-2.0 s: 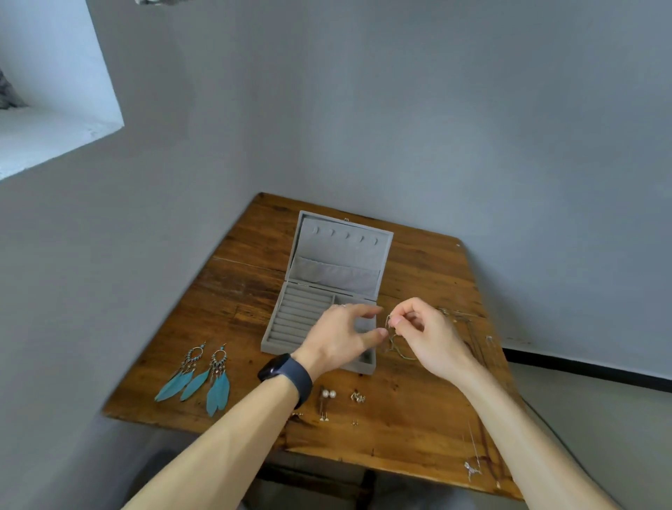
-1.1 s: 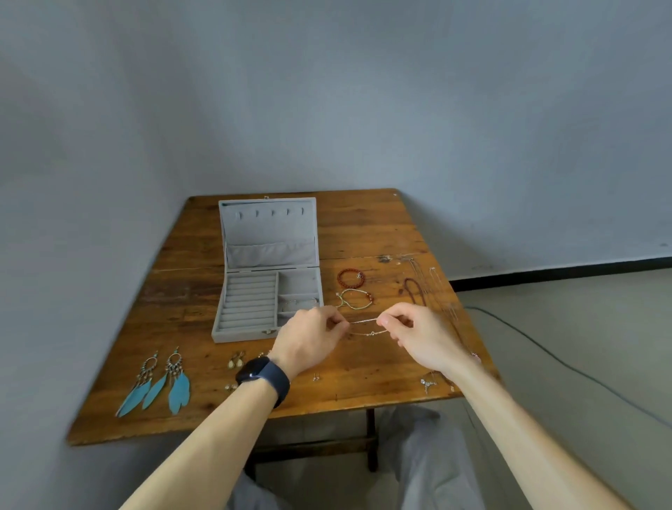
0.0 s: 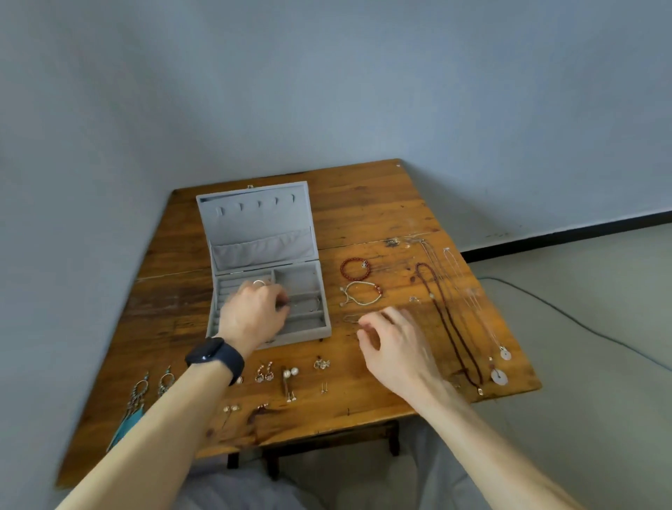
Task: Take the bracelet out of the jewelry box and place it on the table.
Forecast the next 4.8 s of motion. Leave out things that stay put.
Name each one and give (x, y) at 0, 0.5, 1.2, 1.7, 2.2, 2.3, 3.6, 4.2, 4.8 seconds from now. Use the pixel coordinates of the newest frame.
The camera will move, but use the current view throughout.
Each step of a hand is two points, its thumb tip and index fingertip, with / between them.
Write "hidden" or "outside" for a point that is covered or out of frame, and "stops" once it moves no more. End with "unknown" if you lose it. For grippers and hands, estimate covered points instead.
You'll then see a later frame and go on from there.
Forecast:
thin silver loop bracelet: hidden hidden (290, 303) (365, 372) (380, 350) (378, 347) (387, 355) stops
pale cord bracelet with charms: (362, 293) (362, 293) (362, 293) (362, 293) (362, 293) (362, 293) (362, 293) (365, 292) (295, 275)
left hand: (288, 301)/(287, 296) (283, 292)/(278, 293) (305, 288)/(303, 296) (353, 350)/(351, 355) (357, 339)/(348, 343) (352, 336)/(345, 340) (344, 291)/(346, 285) (347, 281)/(349, 279) (284, 256)/(284, 255)
right hand: (361, 331)/(362, 321) (350, 358)/(350, 344) (350, 347)/(351, 331) (381, 364)/(374, 360) (398, 336)/(394, 326) (395, 335)/(390, 327) (394, 310)/(388, 301) (372, 270)/(364, 263) (371, 275)/(367, 274)

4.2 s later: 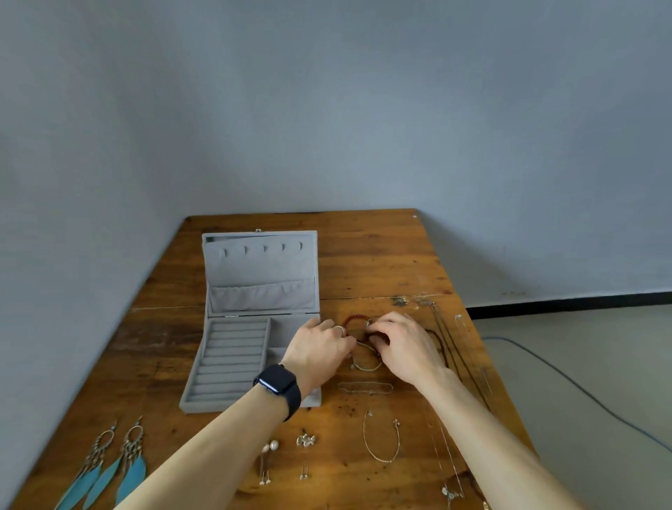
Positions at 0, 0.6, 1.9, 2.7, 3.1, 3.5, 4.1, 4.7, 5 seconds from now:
silver double-strand chain bracelet: (365, 388) (365, 388) (365, 388) (365, 388) (365, 388) (365, 388) (364, 385) (364, 376) (318, 374)
pale cord bracelet with charms: (364, 356) (291, 331) (289, 343) stops
red beaded bracelet: (357, 324) (357, 327) (286, 329) (296, 338) stops
left hand: (346, 342)/(350, 339) (282, 309)/(282, 306) (276, 355)/(272, 347) (269, 357)/(267, 353) (265, 351)/(269, 350) (265, 351)/(271, 328) (347, 376)/(347, 367) (336, 359)/(338, 362) (285, 351)/(287, 349)
right hand: (375, 332)/(367, 322) (373, 338)/(370, 335) (302, 315)/(297, 319) (310, 348)/(307, 343) (311, 351)/(311, 338) (352, 347)/(346, 331) (385, 385)/(388, 378) (394, 375)/(391, 376) (340, 375)/(334, 368)

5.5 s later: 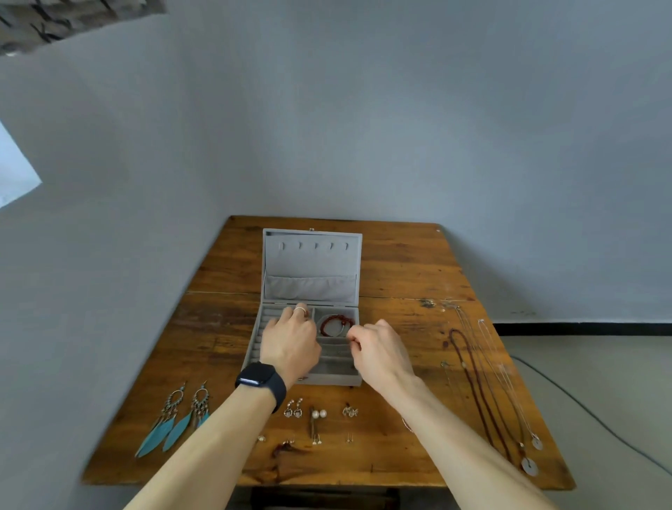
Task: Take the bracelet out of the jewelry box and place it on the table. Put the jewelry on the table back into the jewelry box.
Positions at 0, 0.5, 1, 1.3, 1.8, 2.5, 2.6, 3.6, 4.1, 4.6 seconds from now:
thin silver necklace with small pendant: (455, 395) (455, 395) (455, 395) (455, 395) (455, 395) (495, 431) (499, 411) (389, 356) (381, 346) (353, 289)
left hand: (313, 333)/(311, 326) (314, 333)/(314, 327) (319, 347)/(322, 333) (369, 375)/(375, 352) (462, 466)/(455, 434) (499, 446)/(498, 451) (480, 431)/(486, 445) (339, 369)/(341, 373) (316, 330)/(322, 322) (294, 242)/(304, 240)
right hand: (353, 337)/(348, 329) (357, 349)/(354, 338) (363, 356)/(359, 340) (440, 436)/(437, 422) (477, 501)/(484, 459) (541, 455)/(535, 446) (566, 428)/(561, 423) (450, 359)/(445, 356) (425, 376)/(420, 361) (377, 310)/(374, 305)

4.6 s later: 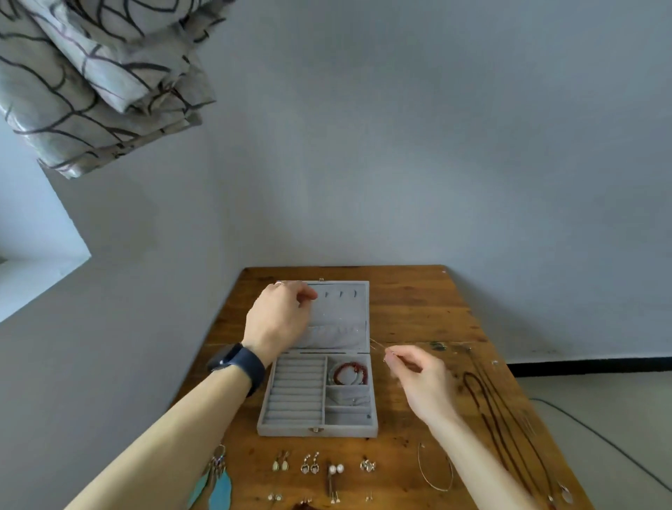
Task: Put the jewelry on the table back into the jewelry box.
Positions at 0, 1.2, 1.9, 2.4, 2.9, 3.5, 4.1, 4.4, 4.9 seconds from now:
thin silver necklace with small pendant: (363, 335) (334, 300) (344, 300) (355, 299) (353, 302) stops
left hand: (305, 294)/(315, 291) (325, 256)/(332, 255) (345, 267)/(352, 268) (351, 279)/(358, 279) (349, 285)/(349, 285) (354, 298)/(344, 283) (342, 290)/(340, 290) (342, 285)/(341, 285) (350, 306)/(344, 298)
right hand: (387, 356)/(384, 351) (351, 314)/(348, 308) (355, 313)/(354, 302) (359, 292)/(357, 293) (359, 293)/(363, 297) (357, 315)/(362, 317) (360, 290)/(361, 292) (358, 294)/(362, 296) (354, 316)/(358, 313)

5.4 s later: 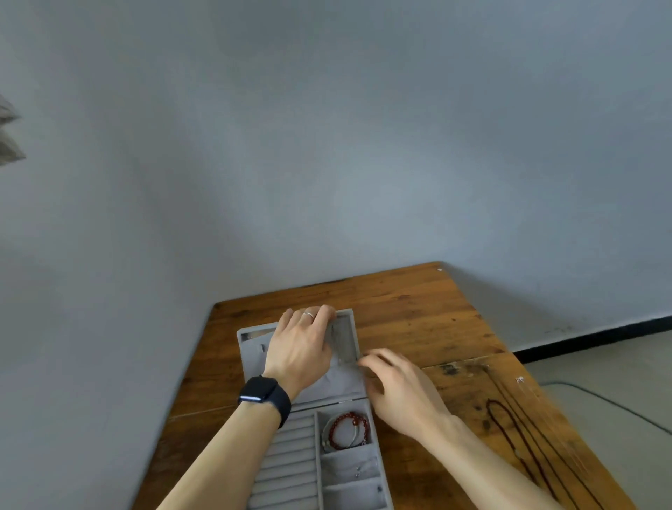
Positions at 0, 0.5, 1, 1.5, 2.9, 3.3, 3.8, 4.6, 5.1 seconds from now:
dark red cord necklace: (518, 447) (518, 447) (518, 447) (518, 447) outside outside outside (348, 441) (309, 364)
left hand: (321, 342)/(329, 319) (433, 450)/(434, 402) outside outside outside outside outside outside (194, 376)/(197, 380)
right hand: (367, 379)/(356, 358) outside/(522, 479) outside outside outside outside outside (423, 466)/(414, 454) (369, 409)/(366, 397)

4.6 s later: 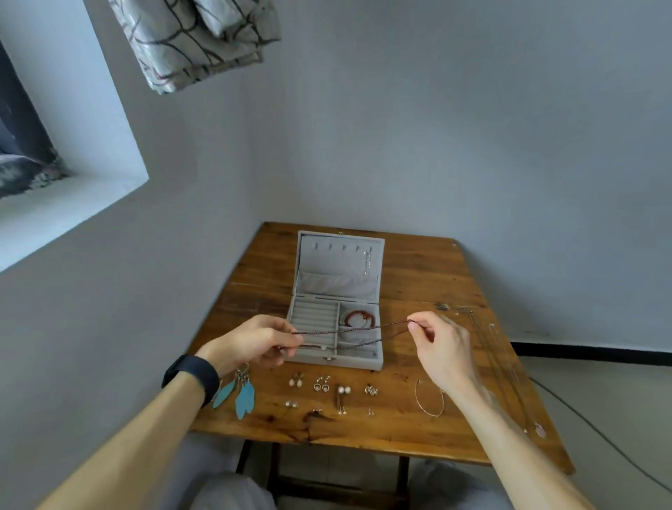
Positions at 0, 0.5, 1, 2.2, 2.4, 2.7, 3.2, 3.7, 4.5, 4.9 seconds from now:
dark red cord necklace: (352, 335) (337, 271) (333, 233) (349, 264) stops
left hand: (305, 337)/(301, 344) (293, 228)/(292, 233) (333, 175)/(333, 177) (351, 242)/(353, 242) (349, 241)/(350, 242) (350, 240)/(346, 241) (354, 241)/(344, 239) (340, 250)/(345, 246) (349, 262)/(344, 243) (352, 265)/(342, 246)
right hand: (414, 326)/(410, 320) (384, 298)/(382, 292) (351, 256)/(350, 255) (357, 253)/(355, 251) (362, 250)/(360, 248) (365, 250)/(366, 248) (362, 251)/(365, 249) (371, 267)/(367, 262) (354, 273)/(365, 263) (360, 265)/(370, 258)

